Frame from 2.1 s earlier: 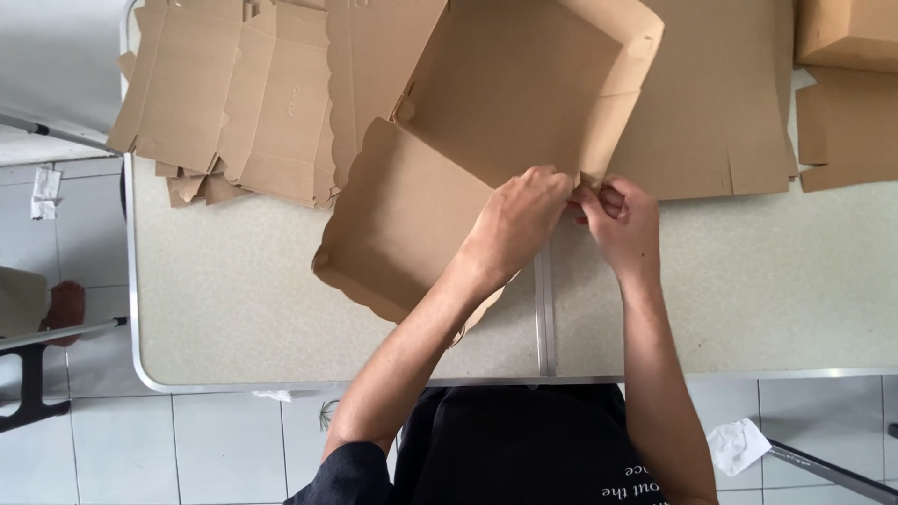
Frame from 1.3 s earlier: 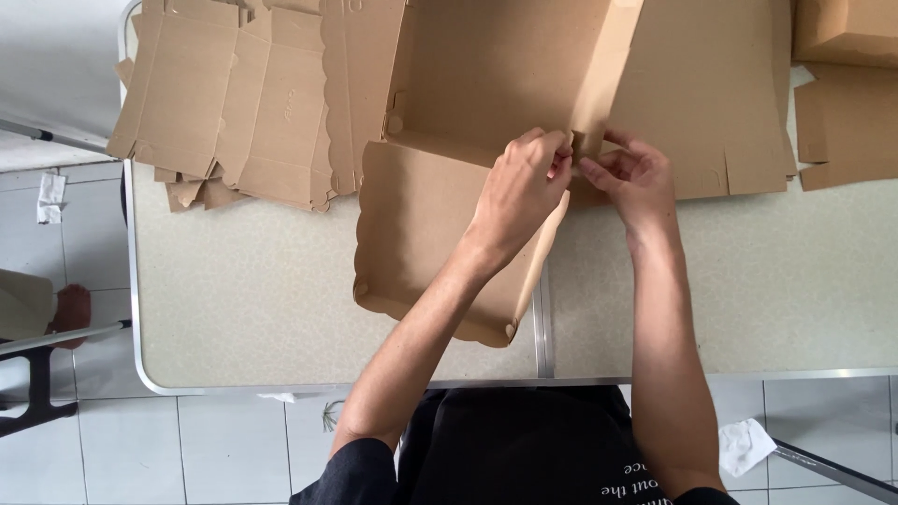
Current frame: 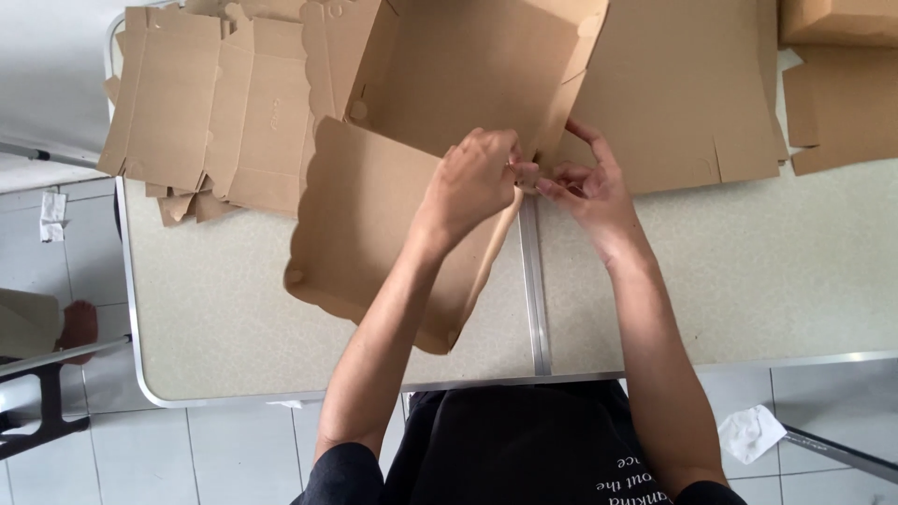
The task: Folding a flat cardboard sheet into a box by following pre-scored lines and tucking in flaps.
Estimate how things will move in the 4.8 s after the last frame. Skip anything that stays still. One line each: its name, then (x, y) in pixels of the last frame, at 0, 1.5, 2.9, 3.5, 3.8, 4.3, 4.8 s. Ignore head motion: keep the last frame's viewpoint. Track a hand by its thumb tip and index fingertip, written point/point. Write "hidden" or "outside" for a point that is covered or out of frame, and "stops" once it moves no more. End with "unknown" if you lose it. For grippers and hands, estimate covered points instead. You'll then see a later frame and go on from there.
brown cardboard box with scalloped lid: (438, 146) (452, 153) (465, 154) (454, 154) (453, 152) (454, 154) (450, 147)
left hand: (510, 171)/(511, 171) (543, 172)/(532, 171) (536, 192)/(542, 161) (535, 193)/(545, 163) (532, 193)/(541, 183) (527, 185)/(526, 188) (559, 186)/(528, 172)
right hand: (532, 188)/(561, 120) (547, 178)/(561, 150) (550, 209)/(543, 198) (548, 204)/(537, 193) (542, 197)/(551, 188) (552, 193)/(553, 191) (563, 184)/(560, 181)

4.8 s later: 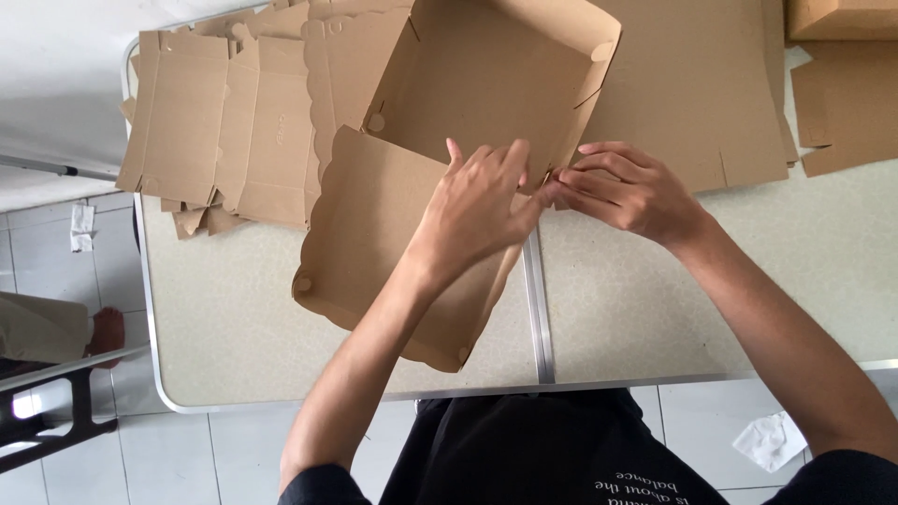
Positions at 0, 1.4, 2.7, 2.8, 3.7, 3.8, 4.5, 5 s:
left hand: (551, 197)/(521, 183) (541, 210)/(525, 181) (516, 198)/(521, 196) (521, 197)/(527, 193) (507, 197)/(522, 197) (512, 193)/(521, 197) (496, 218)/(503, 207) (469, 241)/(497, 232)
right hand: (558, 193)/(554, 190) (549, 190)/(550, 186) (543, 198)/(545, 191) (542, 200)/(542, 193) (530, 190)/(537, 190) (529, 192)/(535, 192) (537, 195)/(528, 184) (523, 209)/(519, 208)

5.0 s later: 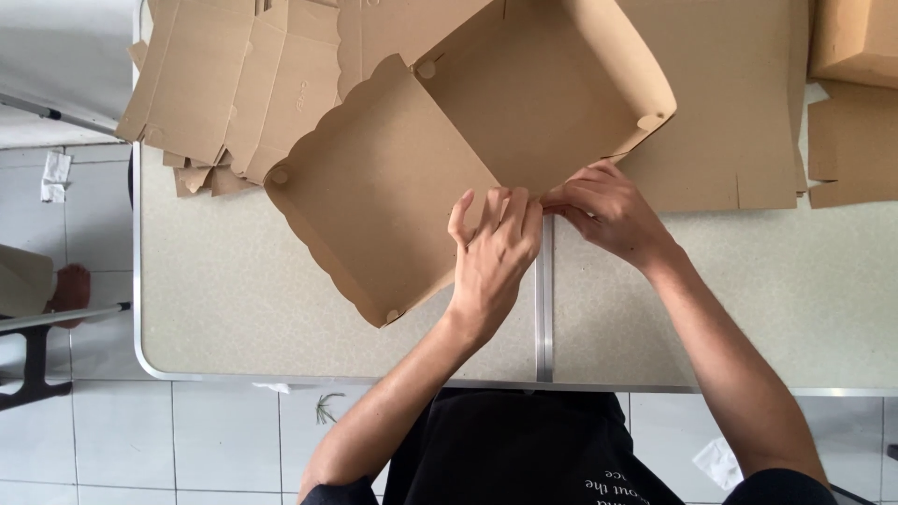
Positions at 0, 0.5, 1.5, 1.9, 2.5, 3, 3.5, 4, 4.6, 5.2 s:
brown cardboard box with scalloped lid: (466, 140) (463, 143) (499, 115) (516, 137) (511, 131) (511, 140) (511, 137) (515, 133) (515, 135) (516, 126)
left hand: (489, 232)/(522, 225) (496, 239)/(523, 223) (468, 239)/(498, 222) (425, 212)/(452, 223) (436, 158)/(421, 170) (418, 160)/(415, 181) (416, 158)/(413, 178) (419, 155)/(416, 176) (421, 153)/(420, 169) (420, 126)/(414, 105)
right hand: (547, 206)/(543, 204) (552, 202)/(541, 208) (558, 240)/(558, 239) (562, 200)/(561, 193) (590, 113)/(627, 127) (591, 128)/(623, 161) (596, 132)/(626, 161) (599, 138)/(628, 166) (595, 141)/(627, 165) (619, 98)/(630, 49)

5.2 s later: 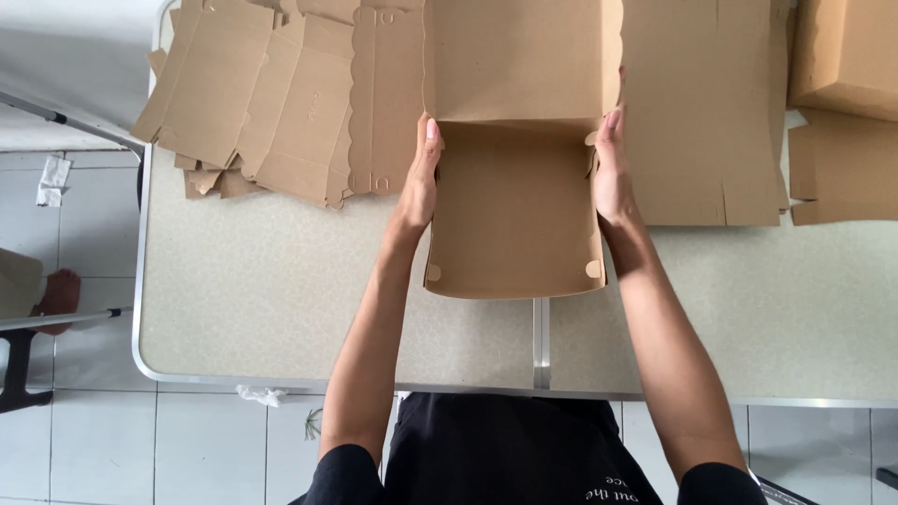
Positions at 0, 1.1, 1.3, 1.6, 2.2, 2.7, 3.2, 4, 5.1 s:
brown cardboard box with scalloped lid: (519, 137) (526, 138) (527, 137) (526, 139) (536, 150) (523, 140) (517, 128) (524, 117) (524, 119)
left hand: (429, 134)/(422, 116) (438, 153)/(427, 168) (433, 158)/(426, 174) (459, 147)/(428, 184) (438, 290)/(417, 312) (452, 252)/(422, 297) (415, 77)/(423, 50) (414, 78)/(432, 47) (416, 84)/(422, 68)
right hand: (615, 114)/(625, 71) (603, 143)/(621, 165) (603, 145)/(620, 167) (587, 141)/(620, 162) (592, 292)/(650, 309) (584, 275)/(631, 287) (629, 65)/(633, 41) (627, 97)/(625, 66) (628, 84)/(624, 76)

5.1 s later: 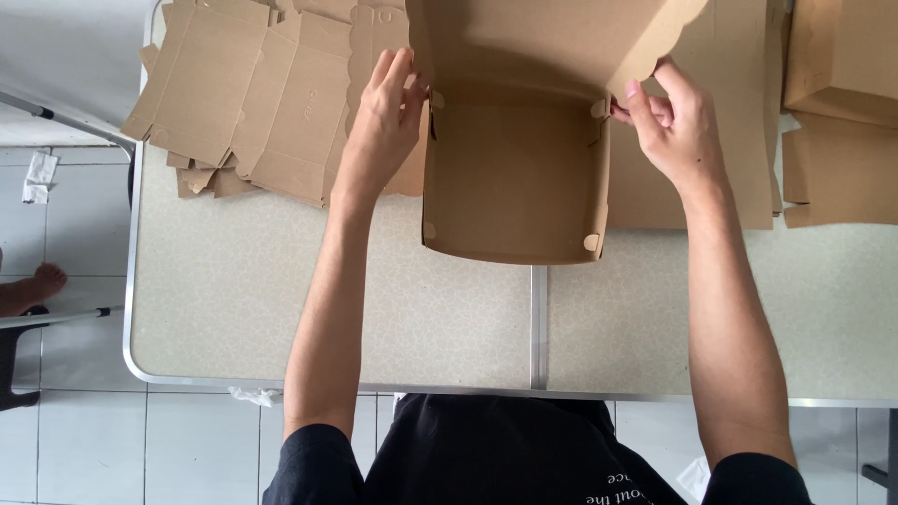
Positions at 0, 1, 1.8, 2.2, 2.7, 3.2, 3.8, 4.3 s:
brown cardboard box with scalloped lid: (525, 119) (526, 140) (514, 167) (517, 174) (524, 174) (523, 173) (516, 166) (507, 159)
left hand: (416, 83)/(422, 67) (402, 80)/(421, 70) (443, 103)/(422, 71) (469, 247)/(417, 194) (456, 223)/(437, 219) (446, 188)/(420, 206) (440, 103)/(418, 116) (430, 66)/(418, 99)
right hand: (629, 86)/(625, 77) (690, 86)/(615, 90) (575, 147)/(596, 88) (587, 141)/(623, 98) (580, 132)/(626, 99) (593, 139)/(628, 102) (581, 153)/(619, 108) (571, 153)/(611, 105)

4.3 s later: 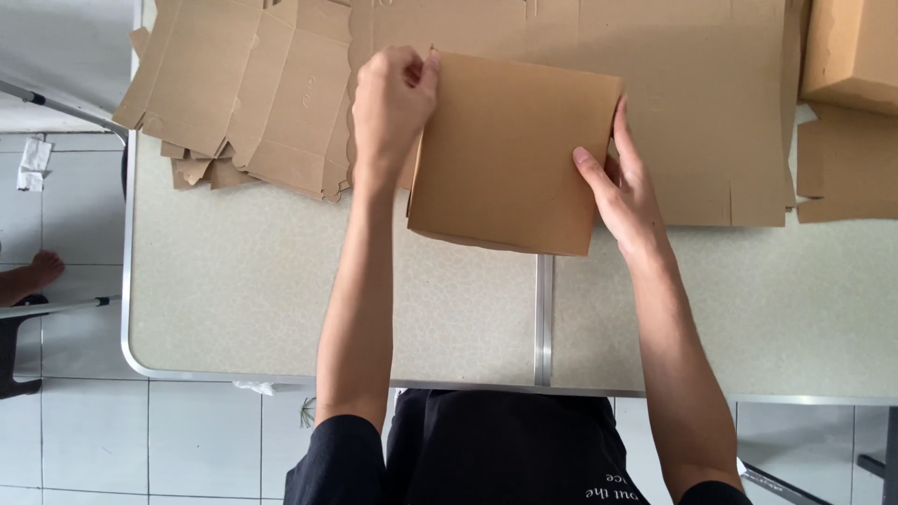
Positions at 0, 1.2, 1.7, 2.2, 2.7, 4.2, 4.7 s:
brown cardboard box with scalloped lid: (514, 153) (513, 147) (508, 147) (520, 113) (529, 103) (530, 165) (549, 132)
left hand: (434, 55)/(421, 90) (419, 64)/(444, 51) (391, 203)/(413, 169) (435, 96)/(414, 60) (442, 42)/(432, 51) (431, 191)/(420, 164) (431, 74)/(420, 105)
right hand: (581, 148)/(624, 97) (590, 143)/(620, 103) (529, 227)/(490, 206) (632, 25)/outside unknown

